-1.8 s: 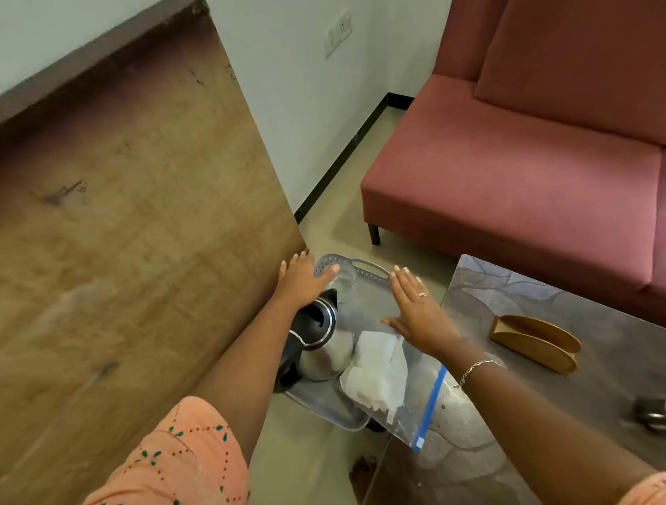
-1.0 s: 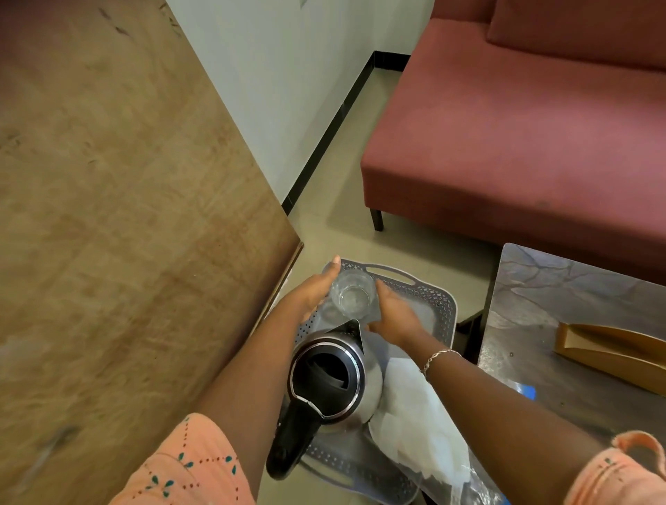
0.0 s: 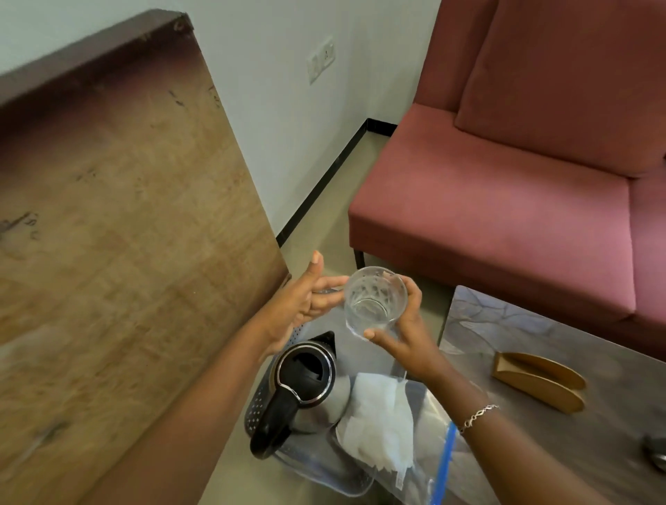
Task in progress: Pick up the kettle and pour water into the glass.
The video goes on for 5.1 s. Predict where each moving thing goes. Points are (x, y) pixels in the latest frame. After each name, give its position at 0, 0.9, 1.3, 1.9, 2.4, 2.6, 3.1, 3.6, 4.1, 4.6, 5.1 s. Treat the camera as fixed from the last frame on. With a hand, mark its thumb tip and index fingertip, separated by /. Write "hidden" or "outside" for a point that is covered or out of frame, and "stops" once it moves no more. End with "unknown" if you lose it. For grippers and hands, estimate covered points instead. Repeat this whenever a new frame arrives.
clear drinking glass: (374, 301) (442, 379) (467, 423) (581, 493) outside outside outside outside outside outside outside
steel kettle with black handle: (306, 387) (308, 384) (313, 377) (330, 360) (492, 454) (611, 501) outside outside outside outside outside
left hand: (320, 252)/(356, 279) (294, 442)/(275, 417) (279, 436)/(277, 416) (281, 414)/(288, 398) (518, 448)/(526, 396) outside unknown
right hand: (353, 331)/(389, 275) (408, 426)/(452, 350) (431, 464)/(480, 378) outside/(595, 430) outside outside outside outside outside outside outside

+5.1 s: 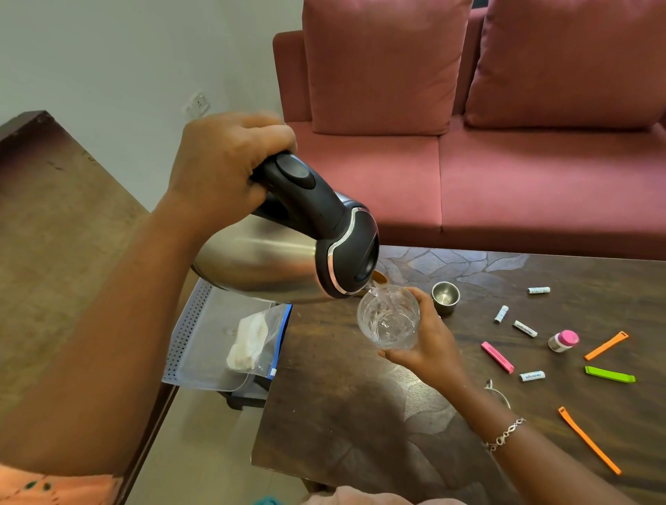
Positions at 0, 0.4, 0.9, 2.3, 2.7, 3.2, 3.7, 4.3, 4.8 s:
clear drinking glass: (389, 318) (393, 324) (395, 332) (396, 332) (394, 331) (394, 334) (394, 333) (392, 331) (389, 329)
steel kettle with black handle: (288, 245) (286, 243) (282, 240) (279, 227) (279, 227) (280, 233) (280, 230) (275, 225) (274, 227)
left hand: (269, 162)/(282, 157) (268, 161)/(280, 157) (266, 154)/(275, 152) (274, 134)/(277, 132) (276, 136)/(275, 134) (273, 143)/(275, 139) (255, 152)/(269, 142) (248, 147)/(266, 140) (234, 147)/(255, 137)
right hand: (375, 353)/(398, 289) (380, 360)/(402, 298) (382, 366)/(403, 305) (384, 366)/(406, 307) (382, 366)/(404, 306) (384, 368)/(405, 308) (382, 367)/(404, 306) (378, 366)/(402, 305) (375, 363)/(400, 302)

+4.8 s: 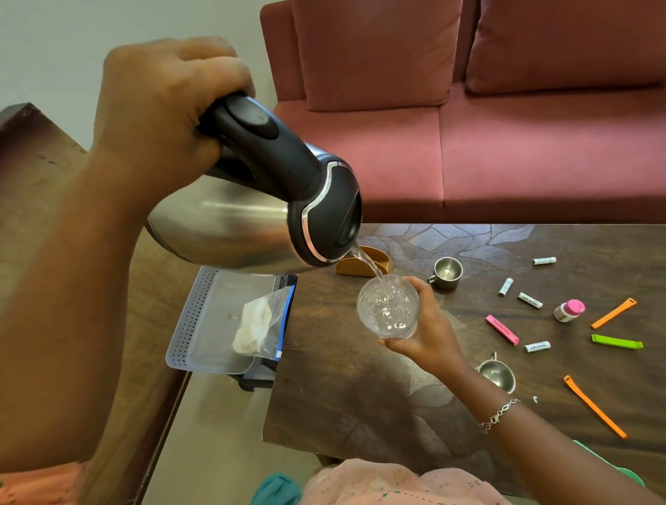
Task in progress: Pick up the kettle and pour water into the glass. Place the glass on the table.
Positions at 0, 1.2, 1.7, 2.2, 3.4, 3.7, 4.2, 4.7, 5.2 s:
clear drinking glass: (388, 306) (312, 293) (264, 285) (242, 289) (233, 287) (236, 286) (240, 286) (265, 281) (344, 286)
steel kettle with black handle: (259, 206) (204, 268) (178, 287) (184, 304) (191, 316) (196, 318) stops
left hand: (209, 122)/(231, 109) (141, 226)/(139, 213) (134, 286)/(133, 273) (152, 319)/(147, 311) (176, 337)/(169, 338) (182, 342)/(173, 340) (173, 358)/(168, 345) (224, 263)/(235, 269) (323, 279)/(343, 284)
right hand: (375, 340)/(399, 279) (304, 332)/(324, 267) (265, 325)/(279, 262) (242, 328)/(259, 267) (234, 323)/(253, 265) (237, 323)/(253, 265) (241, 323)/(257, 264) (262, 317)/(281, 257) (336, 322)/(361, 262)

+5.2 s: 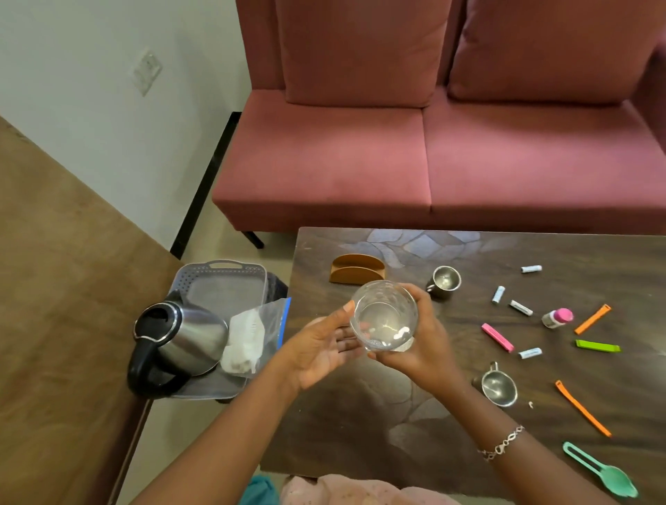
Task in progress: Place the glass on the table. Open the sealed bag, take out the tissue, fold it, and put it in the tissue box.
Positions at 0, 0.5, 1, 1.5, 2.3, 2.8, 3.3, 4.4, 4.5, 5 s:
clear drinking glass: (383, 317) (443, 319) (454, 323) stops
clear bag with blue zip: (256, 338) (256, 338) (256, 338) (256, 338) (256, 338) (256, 338) (256, 338) (244, 331) (242, 329) (232, 318)
white tissue: (243, 343) (243, 343) (243, 343) (243, 343) (243, 343) (243, 343) (243, 343) (243, 343) (243, 343) (255, 332)
left hand: (364, 312)/(369, 309) (433, 314)/(421, 319) (444, 316)/(443, 320) (445, 326)/(422, 312) (436, 340)/(425, 318) (374, 370)/(367, 342) (291, 372)/(282, 339) (248, 378)/(243, 339) (245, 378)/(238, 340) (205, 349)/(206, 327)
right hand: (368, 353)/(394, 287) (423, 354)/(448, 287) (445, 346)/(457, 286) (445, 345)/(455, 305) (449, 342)/(461, 300) (434, 334)/(438, 299) (344, 336)/(343, 294) (249, 353)/(251, 356) (238, 350)/(244, 355) (213, 324)/(212, 329)

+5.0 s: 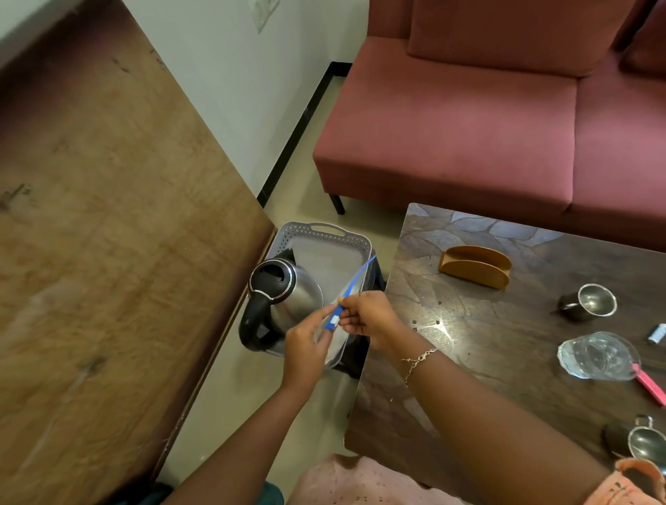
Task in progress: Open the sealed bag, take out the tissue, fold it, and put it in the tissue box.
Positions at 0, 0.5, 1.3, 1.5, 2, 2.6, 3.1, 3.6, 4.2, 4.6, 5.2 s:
clear bag with blue zip: (349, 294) (421, 290) (544, 329) (538, 312) (558, 317) (566, 313) (583, 336) (577, 347) (581, 354) (565, 343) (562, 351)
white tissue: (364, 309) (405, 303) (500, 330) (489, 312) (499, 319) (523, 308) (536, 328) (542, 362) (545, 371) (532, 333) (530, 336)
left hand: (330, 324)/(333, 301) (413, 272)/(424, 260) (573, 298)/(623, 299) (552, 275)/(615, 285) (597, 270)/outside (635, 342)/(622, 335) (644, 351)/outside (641, 358)/(656, 349) (610, 358)/(629, 343) (580, 360)/(615, 363) (589, 342)/(581, 322)
right hand: (340, 299)/(342, 305) (467, 267)/(463, 262) (635, 307)/(634, 309) outside outside outside (657, 352)/(637, 339) (646, 354)/(628, 350) (640, 358)/outside (652, 346)/(632, 340) (633, 374)/(630, 367)

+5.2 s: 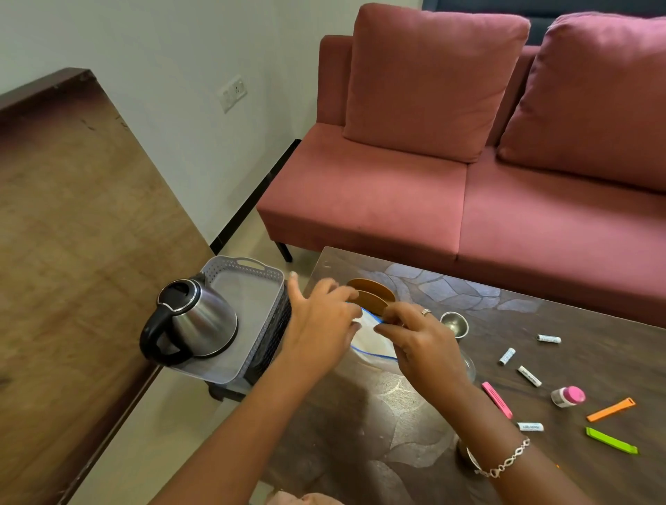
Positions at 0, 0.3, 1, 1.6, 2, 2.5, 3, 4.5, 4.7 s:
clear bag with blue zip: (373, 340) (378, 334) (399, 331) (382, 345) (369, 338) (367, 336) (370, 334) (368, 340) (368, 346)
white tissue: (370, 338) (378, 341) (364, 315) (382, 355) (338, 322) (363, 337) (372, 330) (387, 305) (404, 289)
left hand: (358, 318)/(360, 306) (367, 323)/(370, 295) (391, 419)/(405, 365) (370, 344)/(380, 298) (359, 344)/(374, 304) (345, 337)/(357, 298) (346, 338)/(358, 300) (340, 336)/(351, 306) (338, 339)/(341, 311)
right hand: (390, 343)/(380, 335) (399, 329)/(394, 331) (384, 362)/(376, 373) (394, 350)/(373, 337) (389, 358)/(368, 333) (382, 347)/(369, 334) (391, 319)/(384, 322) (418, 281)/(408, 278) (441, 251)/(441, 249)

